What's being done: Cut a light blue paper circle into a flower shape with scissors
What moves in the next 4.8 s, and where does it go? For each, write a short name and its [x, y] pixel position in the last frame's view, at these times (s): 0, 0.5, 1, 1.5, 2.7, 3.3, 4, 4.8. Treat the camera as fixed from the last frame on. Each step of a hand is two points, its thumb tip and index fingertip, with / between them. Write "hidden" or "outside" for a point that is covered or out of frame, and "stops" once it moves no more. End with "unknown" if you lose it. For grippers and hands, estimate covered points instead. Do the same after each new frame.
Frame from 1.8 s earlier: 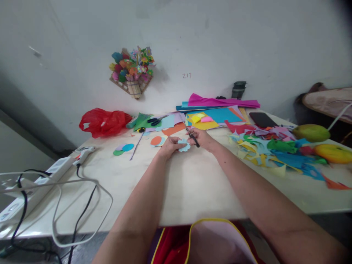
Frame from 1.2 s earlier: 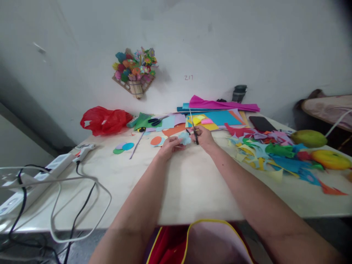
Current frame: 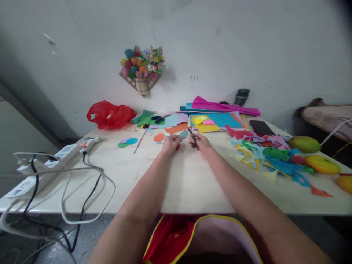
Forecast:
light blue paper flower: [184, 134] [190, 135] [189, 136] [186, 138] [184, 137] [185, 138] [186, 145] [184, 147]
black-handled scissors: [193, 136] [197, 135] [200, 135] [196, 136] [199, 137] [198, 136] [195, 137] [192, 138]
left hand: [184, 138]/[183, 140] [183, 140]/[187, 133] [182, 141]/[185, 132] [186, 140]/[182, 141] [182, 140]/[179, 139] [183, 141]/[180, 140] [187, 143]/[185, 144] [187, 143]/[185, 144]
right hand: [188, 137]/[190, 136] [190, 137]/[194, 133] [194, 137]/[197, 132] [190, 139]/[192, 133] [193, 137]/[196, 133] [192, 137]/[194, 134] [189, 141]/[191, 134] [187, 144]/[188, 136]

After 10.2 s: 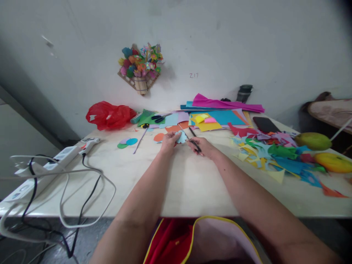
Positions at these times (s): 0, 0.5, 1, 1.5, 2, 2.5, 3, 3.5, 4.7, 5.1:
light blue paper flower: [182, 137] [184, 138] [186, 140] [186, 144] [183, 137] [187, 143] [189, 143] [187, 138] [179, 132] [179, 132]
black-handled scissors: [191, 140] [196, 137] [196, 136] [195, 137] [195, 137] [198, 136] [198, 136] [197, 136] [195, 139] [195, 139]
left hand: [182, 133]/[180, 136] [182, 133]/[182, 136] [180, 130]/[185, 138] [188, 140]/[185, 142] [182, 135]/[180, 139] [188, 141]/[187, 136] [190, 145]/[190, 137] [188, 142]/[187, 140] [180, 134]/[181, 132] [181, 135]/[182, 133]
right hand: [186, 144]/[187, 145] [189, 141]/[191, 137] [189, 141]/[192, 135] [190, 143]/[190, 136] [189, 140]/[190, 138] [191, 139]/[193, 134] [192, 140]/[194, 133] [191, 139]/[194, 133] [190, 142]/[192, 145] [190, 143]/[192, 146]

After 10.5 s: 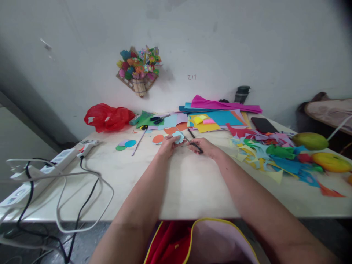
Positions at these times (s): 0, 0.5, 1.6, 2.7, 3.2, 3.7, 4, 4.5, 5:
light blue paper flower: [179, 136] [179, 138] [181, 140] [183, 141] [184, 141] [184, 140] [184, 140] [183, 140] [185, 142]
black-handled scissors: [192, 142] [192, 142] [193, 142] [193, 143] [193, 143] [193, 143] [193, 143] [195, 139] [197, 136]
right hand: [190, 145]/[188, 146] [189, 146]/[188, 146] [189, 147]/[188, 146] [188, 148]/[188, 148] [188, 148]/[189, 148] [187, 149]/[188, 147] [187, 149]/[188, 148] [189, 144]/[191, 139] [190, 142]/[192, 136]

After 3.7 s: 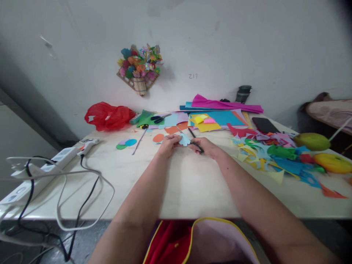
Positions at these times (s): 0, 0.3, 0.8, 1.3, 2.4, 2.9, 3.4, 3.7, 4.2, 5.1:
light blue paper flower: [184, 139] [184, 139] [183, 139] [186, 141] [186, 141] [181, 135] stops
black-handled scissors: [193, 142] [193, 142] [196, 138] [197, 136] [197, 136] [196, 137] [195, 139] stops
left hand: [181, 137]/[180, 138] [181, 137]/[179, 138] [181, 137]/[177, 137] [184, 139]/[181, 140] [188, 143]/[186, 143] [183, 137]/[182, 135] stops
right hand: [188, 148]/[189, 147] [188, 148]/[189, 147] [190, 143]/[191, 139] [191, 141]/[193, 135] [191, 140]/[193, 134] [190, 141]/[192, 138] [190, 142]/[192, 145] [189, 144]/[192, 146] stops

